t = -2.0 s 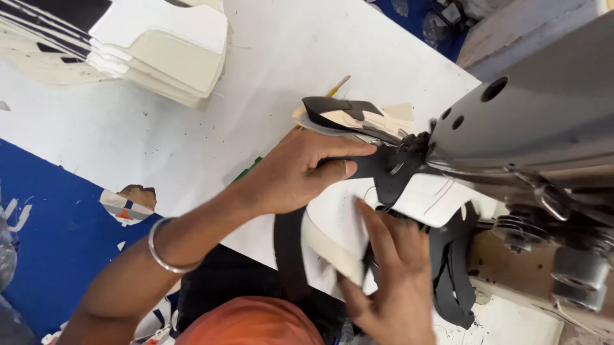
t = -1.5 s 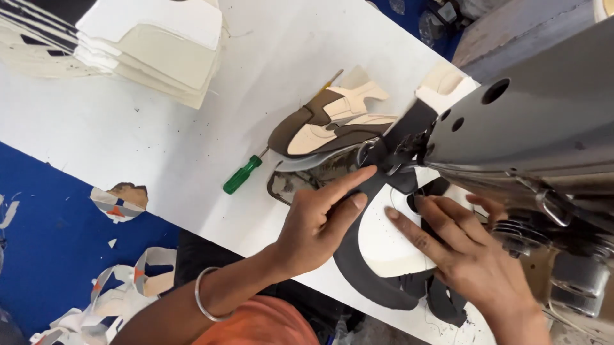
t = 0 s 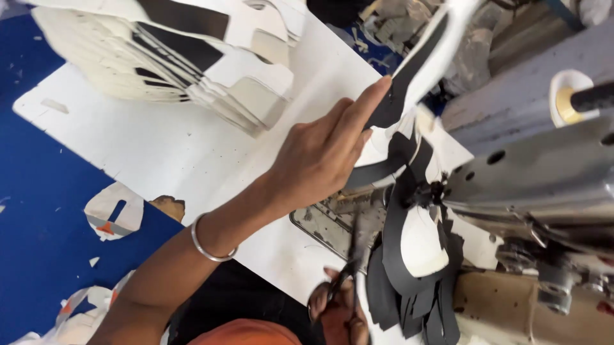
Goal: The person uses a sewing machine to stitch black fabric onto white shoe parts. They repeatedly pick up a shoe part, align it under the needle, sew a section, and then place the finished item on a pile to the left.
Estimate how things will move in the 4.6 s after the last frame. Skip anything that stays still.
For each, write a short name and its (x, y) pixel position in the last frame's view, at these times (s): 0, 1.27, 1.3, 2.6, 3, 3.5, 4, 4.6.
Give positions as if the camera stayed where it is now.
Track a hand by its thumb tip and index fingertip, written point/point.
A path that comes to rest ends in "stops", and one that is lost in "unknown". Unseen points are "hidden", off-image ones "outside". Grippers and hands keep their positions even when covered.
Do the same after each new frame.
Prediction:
white shoe upper with black trim: (417, 225) (405, 238) (406, 240) (413, 222) (414, 227) (419, 233) (420, 232) (424, 229)
black-handled scissors: (349, 264) (329, 236) stops
left hand: (366, 130)/(379, 82) (379, 227)/(388, 221) (379, 227)/(389, 219) (397, 217)/(395, 194) (388, 249)/(393, 216) (390, 229)/(394, 224) (391, 236)/(390, 230) (379, 240)/(390, 227)
right hand: (353, 291)/(329, 272) (427, 287)/(459, 267) (428, 283)/(465, 260) (435, 256)/(421, 209) (424, 268)/(421, 218) (423, 268)/(419, 216) (414, 277)/(417, 212) (397, 268)/(422, 216)

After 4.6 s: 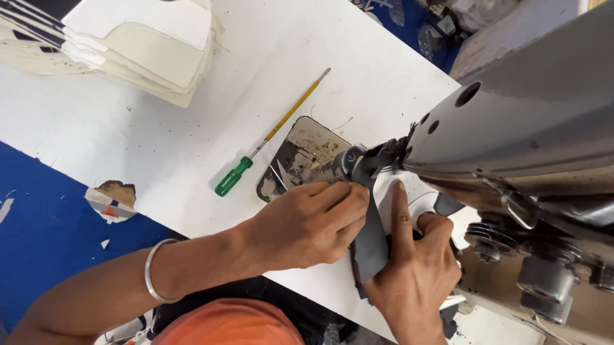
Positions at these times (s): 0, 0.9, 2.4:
white shoe upper with black trim: (398, 203) (401, 209) (388, 222)
left hand: (339, 220)/(352, 203) (337, 202)/(351, 193) (332, 210)/(348, 194)
right hand: (376, 248)/(403, 184) (323, 237)/(397, 197) (352, 248)/(371, 227)

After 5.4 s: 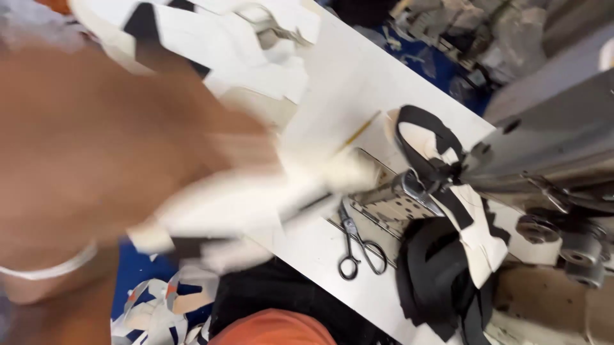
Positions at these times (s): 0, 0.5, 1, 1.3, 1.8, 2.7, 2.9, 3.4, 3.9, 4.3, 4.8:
white shoe upper with black panels: hidden (395, 266) (392, 266) (392, 261) (391, 263) (370, 292) (378, 304) (386, 317) (363, 313) (368, 308) (396, 216)
curved black fabric strip: hidden (425, 299) (329, 231) (326, 228) (326, 229) (356, 261) (362, 265) (360, 280) (338, 275) (347, 277) (386, 180)

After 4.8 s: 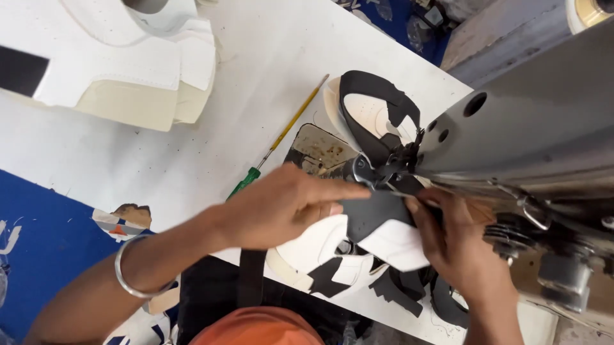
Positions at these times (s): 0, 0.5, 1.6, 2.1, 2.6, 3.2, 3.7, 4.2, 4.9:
white shoe upper with black trim: (376, 117) (376, 117) (376, 117) (376, 117) (376, 117) (318, 69) (337, 97) hidden hidden
white shoe upper with black panels: (345, 244) (339, 214) (395, 228) (399, 205) (392, 218) (392, 218) (392, 218) (399, 226) (403, 215)
curved black fabric strip: (321, 206) (312, 183) (344, 265) (353, 255) (352, 250) (352, 250) (352, 250) (362, 254) (365, 243)
black-handled scissors: (307, 211) (307, 211) (307, 211) (307, 211) (307, 211) (326, 251) (309, 219) (303, 220) (303, 220)
left hand: (342, 218)/(372, 198) (337, 185)/(362, 171) (363, 210)/(370, 181) (359, 220)/(366, 188) (295, 165)/(281, 142) (290, 125)/(289, 98) (269, 172)/(268, 149) (374, 224)/(353, 168) (366, 228)/(371, 206)
right hand: (418, 218)/(428, 201) (403, 186)/(415, 176) (446, 264)/(389, 224) (442, 231)/(391, 205) (404, 264)/(416, 255) (323, 277)/(323, 247) (319, 235)/(313, 204) (323, 268)/(332, 247) (416, 263)/(407, 203)

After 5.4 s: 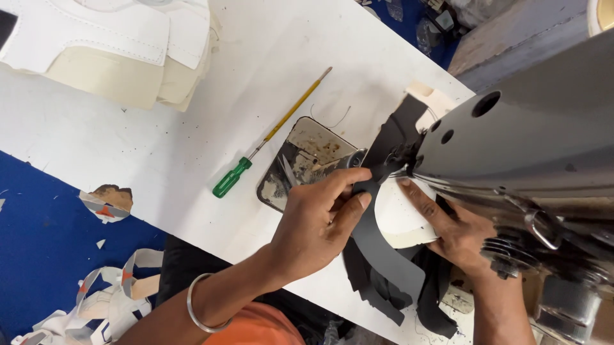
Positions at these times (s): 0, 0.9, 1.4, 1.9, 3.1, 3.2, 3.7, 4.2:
white shoe upper with black panels: (403, 201) (407, 202) (407, 211) (412, 210) (410, 227) (405, 230) (394, 239) (391, 236)
curved black fabric strip: (366, 225) (370, 209) (382, 218) (380, 217) (357, 209) (357, 212) (357, 214) (362, 205)
left hand: (368, 199)/(369, 175) (368, 203)/(366, 186) (365, 221)/(367, 215) (357, 222)/(363, 215) (339, 200)/(350, 192) (336, 197)/(349, 188) (348, 212)/(362, 191) (356, 206)/(366, 185)
right hand: (413, 224)/(408, 181) (434, 236)/(410, 186) (421, 244)/(410, 195) (398, 249)/(408, 193) (320, 232)/(397, 201) (317, 233)/(397, 201) (362, 247)/(398, 212) (366, 248)/(392, 225)

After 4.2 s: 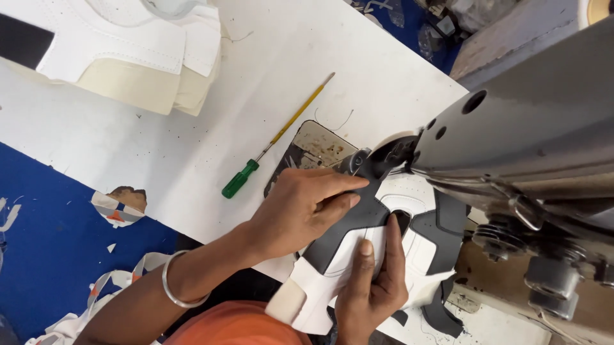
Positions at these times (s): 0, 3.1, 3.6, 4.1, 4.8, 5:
white shoe upper with black panels: (391, 230) (411, 145) stops
white shoe upper with black panels: (91, 48) hidden (333, 271) (374, 260) (384, 248) (385, 248)
curved black fabric strip: (363, 201) (355, 108) stops
curved black fabric strip: hidden hidden hidden (475, 319) (303, 221) (305, 221)

